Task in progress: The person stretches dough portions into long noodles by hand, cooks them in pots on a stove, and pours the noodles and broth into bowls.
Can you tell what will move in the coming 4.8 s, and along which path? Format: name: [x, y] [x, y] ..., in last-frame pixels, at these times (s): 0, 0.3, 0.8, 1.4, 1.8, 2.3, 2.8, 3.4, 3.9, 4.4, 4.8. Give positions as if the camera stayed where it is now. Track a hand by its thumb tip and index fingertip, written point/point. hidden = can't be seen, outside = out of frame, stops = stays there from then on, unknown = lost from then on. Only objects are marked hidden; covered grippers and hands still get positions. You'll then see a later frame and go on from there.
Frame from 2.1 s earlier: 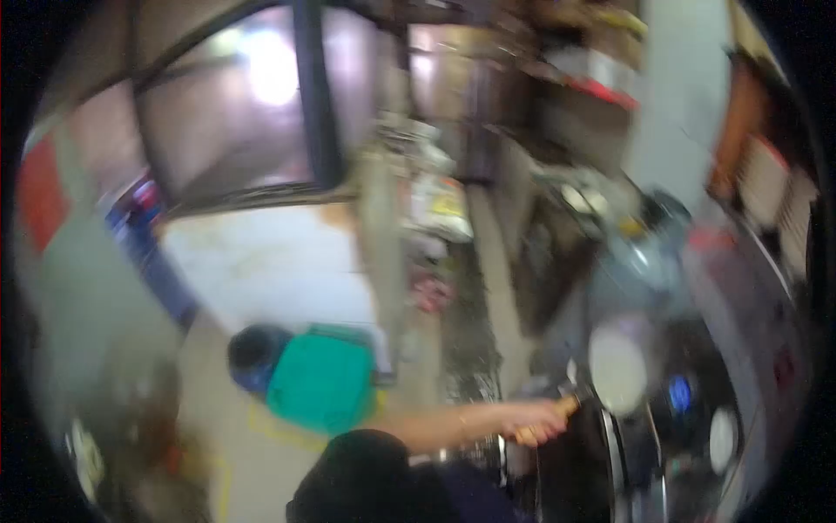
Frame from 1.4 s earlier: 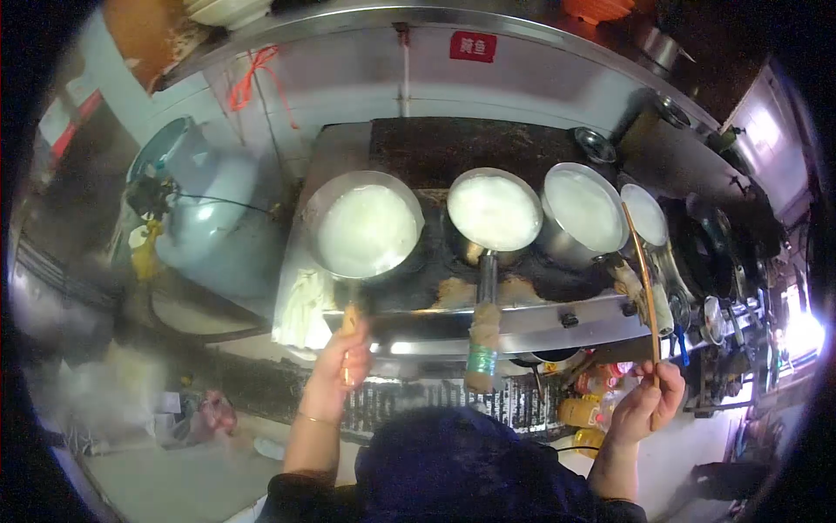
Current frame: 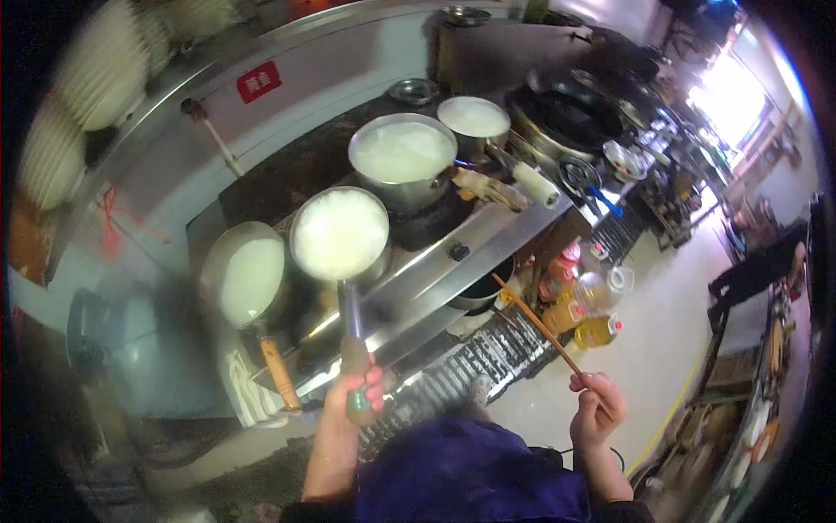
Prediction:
saucepan with green-wrapped handle: [341, 238] [432, 310] [682, 431] [728, 490] hidden hidden hidden hidden hidden hidden hidden
long wooden chopsticks: [545, 333] [549, 364] [698, 474] [709, 514] hidden hidden hidden hidden hidden hidden hidden
left hand: [359, 377]/[371, 358] [395, 467]/[411, 442] outside/[609, 512] [701, 506]/[696, 508] [714, 516]/[708, 518] unknown
right hand: [588, 390]/[587, 374] [593, 417]/[590, 408] [700, 481]/[698, 477] outside/[707, 518] unknown

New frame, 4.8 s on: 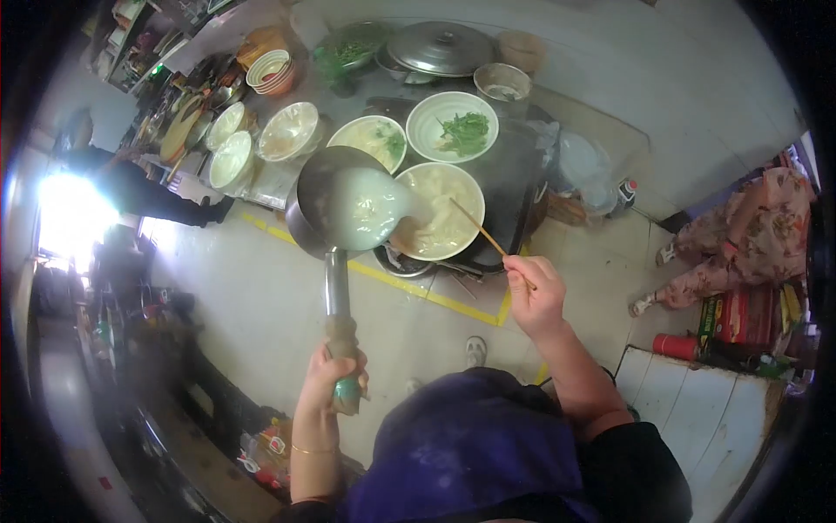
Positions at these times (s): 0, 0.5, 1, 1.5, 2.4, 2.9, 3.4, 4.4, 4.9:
saucepan with green-wrapped handle: [342, 203] [340, 200] [315, 250] [254, 514] outside stops
long wooden chopsticks: [486, 235] [509, 243] [445, 225] [232, 511] outside outside outside outside outside
left hand: [353, 361]/[354, 342] [354, 363]/[354, 342] [322, 443]/[344, 412] outside outside outside outside outside outside
right hand: [511, 273]/[510, 263] [535, 272]/[533, 264] [529, 271]/[511, 261] [244, 517]/[243, 511] outside outside outside outside outside

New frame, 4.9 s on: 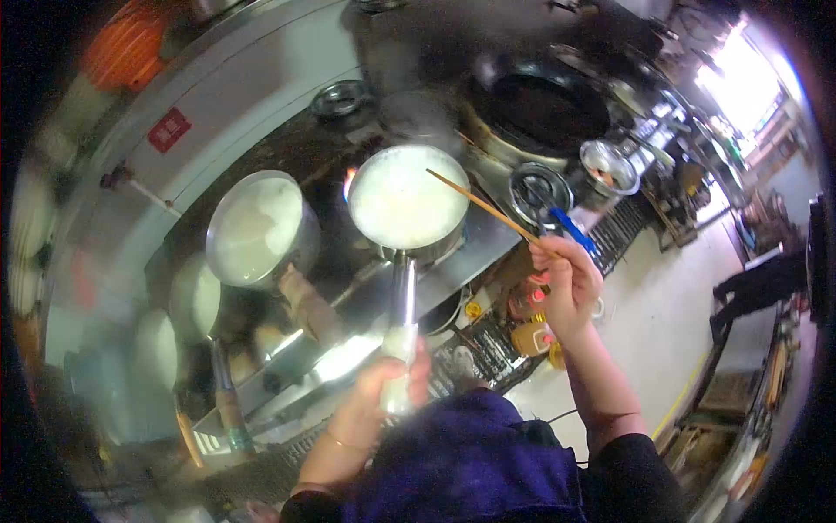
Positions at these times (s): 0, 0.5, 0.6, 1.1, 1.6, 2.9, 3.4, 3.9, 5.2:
saucepan with white-wrapped handle: [408, 200] [564, 312] [600, 338] [698, 455] [712, 513] hidden hidden hidden hidden
long wooden chopsticks: [490, 211] [628, 373] [641, 402] [688, 493] outside hidden outside outside hidden
left hand: [399, 367]/[422, 348] [469, 472]/[492, 455] [500, 484]/[518, 468] [643, 522]/[643, 517] outside unknown
right hand: [559, 260]/[550, 248] [644, 402]/[641, 393] [651, 424]/[647, 416] [690, 507]/[688, 502] outside unknown

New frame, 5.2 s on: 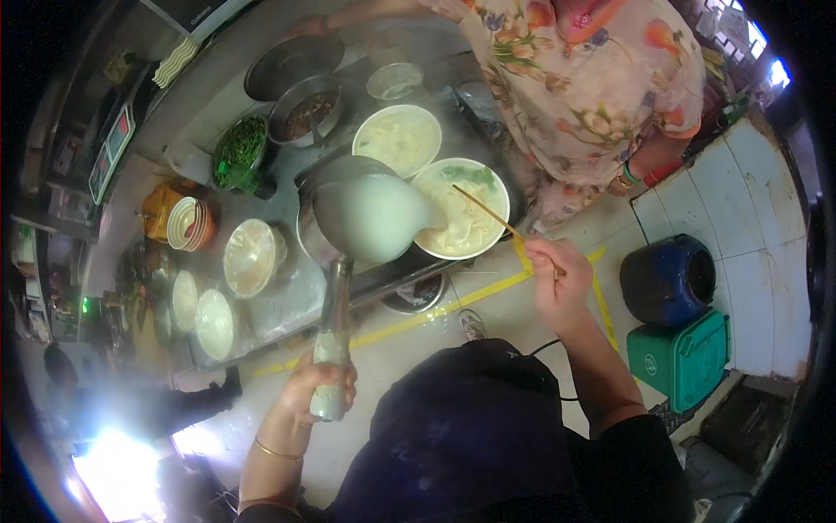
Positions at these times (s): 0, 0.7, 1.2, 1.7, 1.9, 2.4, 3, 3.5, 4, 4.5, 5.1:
saucepan with white-wrapped handle: [358, 214] [296, 249] outside hidden hidden hidden hidden hidden hidden hidden hidden
long wooden chopsticks: [499, 220] [473, 125] [287, 456] outside outside outside hidden hidden hidden hidden hidden
left hand: [335, 371]/[345, 351] [326, 443]/[348, 410] outside outside unknown
right hand: [537, 255]/[532, 246] [541, 140]/[524, 134] [299, 437]/[290, 431] outside outside outside unknown

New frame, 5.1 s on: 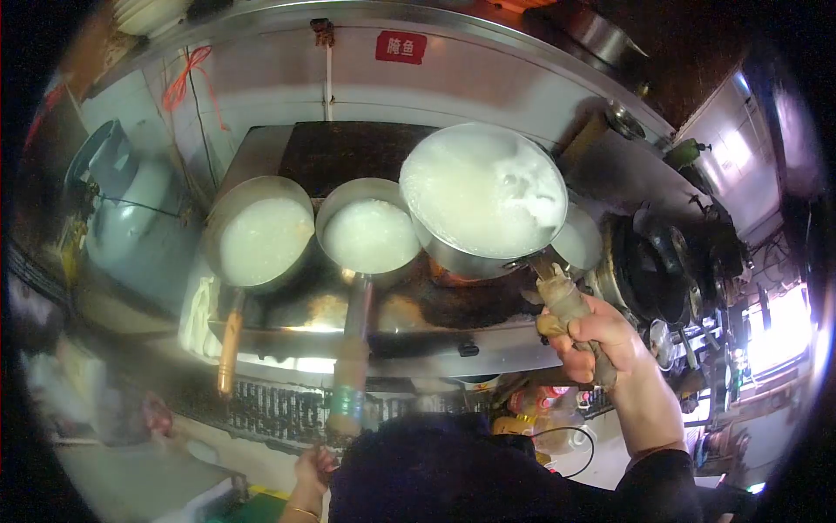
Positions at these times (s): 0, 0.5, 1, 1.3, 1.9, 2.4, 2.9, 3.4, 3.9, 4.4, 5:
large pot with cloth-wrapped handle: [483, 196] [462, 191] [458, 190] [459, 187] [408, 173] [325, 178] [309, 173] [409, 167] [632, 224] [661, 242] [655, 230]
left hand: [312, 445]/[319, 448] [298, 455]/[303, 458] [297, 454]/[300, 453] [295, 451]/[300, 453] [289, 467]/[291, 468] [299, 491]/[299, 493] [300, 487]/[299, 490] [305, 486]/[306, 488] [421, 410]/[425, 410] [579, 329]/[583, 333] [577, 344]/[574, 336]
right hand: [577, 328]/[552, 311] [560, 317]/[538, 297] [558, 313]/[538, 294] [559, 310]/[539, 294] [511, 294]/[488, 281] [393, 275]/[381, 267] [370, 252]/[370, 260] [540, 281]/[498, 265] [697, 316]/[674, 301] [707, 311]/[691, 305] [704, 296]/[690, 292]

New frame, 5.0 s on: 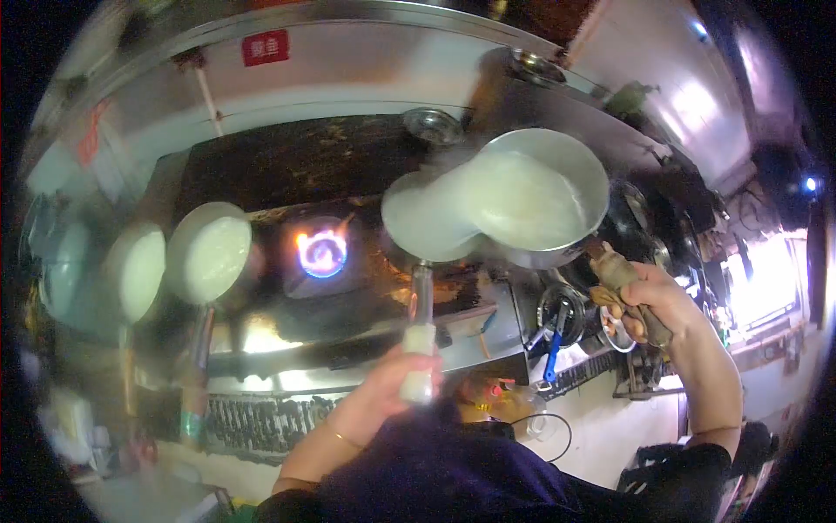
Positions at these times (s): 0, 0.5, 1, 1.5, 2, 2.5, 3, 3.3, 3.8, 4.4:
saucepan with white-wrapped handle: [430, 217] [372, 227] [315, 243] [311, 238] [309, 230] [309, 230] [309, 230] [309, 230] [309, 230] hidden
large pot with cloth-wrapped handle: [536, 195] [490, 181] [447, 211] [440, 214] stops
bunch of flat dough strips: [128, 354] [128, 354] [128, 354] [128, 354] [128, 354] [128, 354] [128, 354] [129, 360] [80, 358] [43, 365]
left hand: [431, 362]/[435, 348] [380, 387]/[387, 369] [327, 398]/[339, 379] [282, 368]/[322, 358] [263, 435]/[275, 431] [150, 402]/[150, 399] [154, 393]/[147, 387] [144, 399]/[142, 399] [46, 346]/[48, 334] unknown
right hand: [627, 292]/[607, 284] [599, 280]/[570, 267] [506, 305]/[487, 292] [471, 326]/[466, 313] [444, 339]/[454, 342] [397, 380]/[399, 381] [187, 407]/[189, 406] [163, 394]/[163, 386] [130, 400]/[130, 394] unknown

